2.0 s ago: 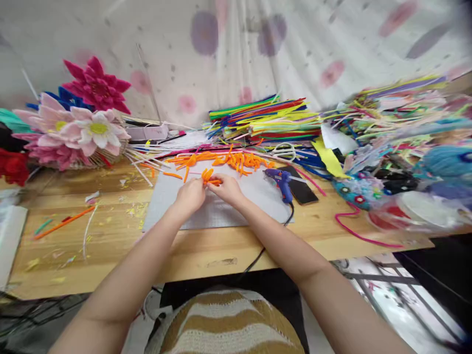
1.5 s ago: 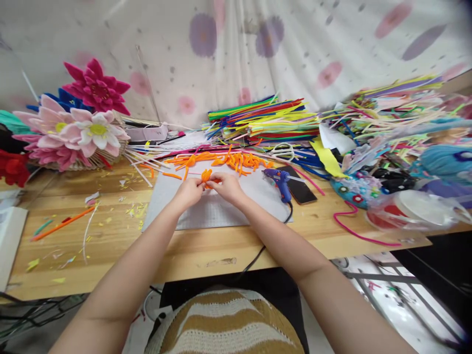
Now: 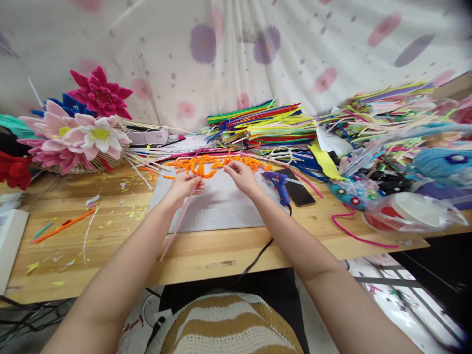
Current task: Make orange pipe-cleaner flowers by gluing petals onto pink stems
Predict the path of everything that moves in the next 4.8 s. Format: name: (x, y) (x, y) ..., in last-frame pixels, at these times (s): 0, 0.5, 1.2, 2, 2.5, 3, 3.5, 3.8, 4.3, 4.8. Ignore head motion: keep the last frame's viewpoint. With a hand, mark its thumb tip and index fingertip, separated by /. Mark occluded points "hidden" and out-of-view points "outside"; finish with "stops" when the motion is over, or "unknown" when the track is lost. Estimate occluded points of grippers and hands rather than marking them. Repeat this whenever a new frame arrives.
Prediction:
orange pipe-cleaner flower on pink stem: (199, 173) (189, 149) (199, 187) (199, 187) (199, 183) (200, 184) (201, 185) (203, 187) stops
left hand: (206, 178)/(203, 180) (186, 151)/(181, 147) (197, 190)/(201, 190) (193, 190)/(201, 189) (196, 187)/(200, 182) (197, 188)/(201, 184) (196, 190)/(203, 186) (197, 191)/(205, 191) stops
right hand: (224, 167)/(225, 171) (217, 170)/(219, 171) (206, 188)/(205, 186) (205, 186)/(207, 189) (207, 186)/(205, 182) (207, 185)/(205, 184) (206, 187)/(206, 187) (209, 189)/(209, 193) (210, 189)/(209, 184) (212, 184)/(218, 193)

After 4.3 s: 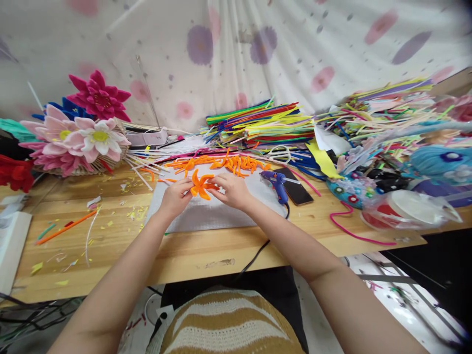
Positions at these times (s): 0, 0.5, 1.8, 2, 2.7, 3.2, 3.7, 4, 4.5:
left hand: (195, 190)/(202, 187) (196, 190)/(201, 191) (197, 188)/(202, 190) (198, 189)/(203, 191) (199, 190)/(203, 190) (199, 192)/(205, 193) (204, 194)/(208, 193) (208, 192)/(208, 193) (208, 193)/(208, 193)
right hand: (208, 190)/(208, 184) (210, 185)/(217, 193) (208, 185)/(206, 184) (207, 185)/(211, 190) (214, 186)/(217, 194) (213, 181)/(218, 189) (210, 185)/(219, 188) (215, 175)/(220, 186) (217, 177)/(221, 187)

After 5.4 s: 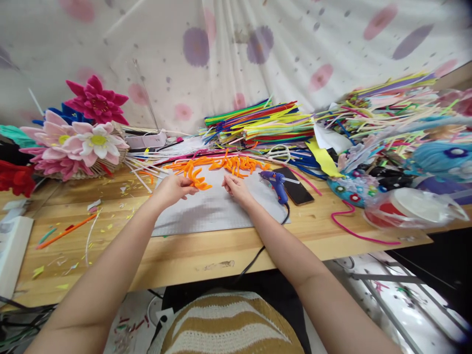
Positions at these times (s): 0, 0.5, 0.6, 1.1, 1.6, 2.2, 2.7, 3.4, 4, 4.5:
orange pipe-cleaner flower on pink stem: (193, 180) (187, 171) stops
blue hot glue gun: (275, 182) (275, 182) (275, 182) (275, 182) (275, 182) (275, 182) (275, 182) (278, 181) (269, 174) (242, 185)
left hand: (199, 190)/(199, 190) (192, 178)/(192, 178) (190, 179)/(191, 179) (191, 176)/(191, 171) (199, 183)/(195, 175) (190, 181)/(185, 178) (207, 192)/(207, 188) stops
right hand: (224, 175)/(224, 185) (224, 181)/(226, 190) (225, 181)/(226, 189) (224, 184)/(223, 186) (248, 162)/(250, 160) (260, 156)/(262, 154) (213, 192)/(211, 188) (275, 191)/(283, 192) (257, 181)/(258, 182) (234, 193)/(241, 198)

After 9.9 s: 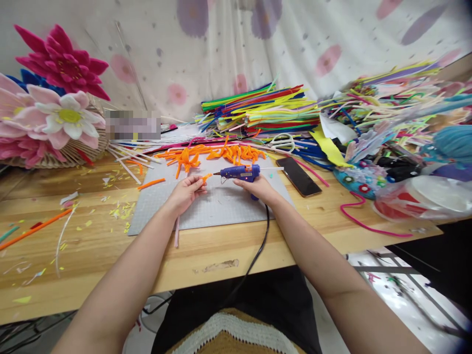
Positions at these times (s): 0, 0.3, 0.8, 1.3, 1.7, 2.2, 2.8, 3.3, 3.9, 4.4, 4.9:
blue hot glue gun: (242, 173) (239, 174) (243, 172) (239, 175) (239, 175) (243, 173) (240, 174) (243, 174) (303, 154) (280, 166) (280, 170)
right hand: (233, 181)/(236, 180) (231, 183)/(234, 181) (233, 180)/(237, 179) (231, 183)/(233, 181) (231, 184)/(232, 180) (233, 181)/(234, 177) (232, 182)/(234, 177) (233, 182)/(234, 178) (289, 155)/(288, 162) (269, 170)/(274, 174) (265, 191)/(279, 194)

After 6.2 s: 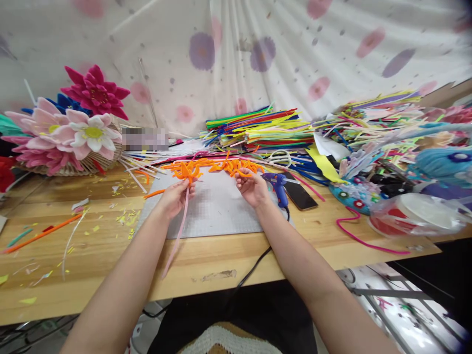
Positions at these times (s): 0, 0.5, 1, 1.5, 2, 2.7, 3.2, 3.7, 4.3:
orange pipe-cleaner flower on pink stem: (189, 176) (194, 181) (200, 187) (196, 187) (196, 186) (205, 191) (191, 177) (177, 169) (188, 156)
orange pipe-cleaner petal: (243, 176) (233, 183) (231, 184) (233, 182) (232, 183) (225, 185) (233, 180) stops
left hand: (190, 181)/(195, 179) (192, 184)/(200, 187) (198, 188)/(206, 193) (193, 187)/(202, 192) (192, 184)/(204, 191) (211, 193)/(210, 198) (191, 178)/(198, 185) (179, 169)/(183, 183) (184, 160)/(186, 161)
right hand: (244, 175)/(242, 171) (234, 178)/(239, 179) (232, 182)/(233, 173) (235, 179)/(239, 177) (234, 180)/(237, 176) (229, 184)/(231, 174) (235, 179)/(237, 173) stops

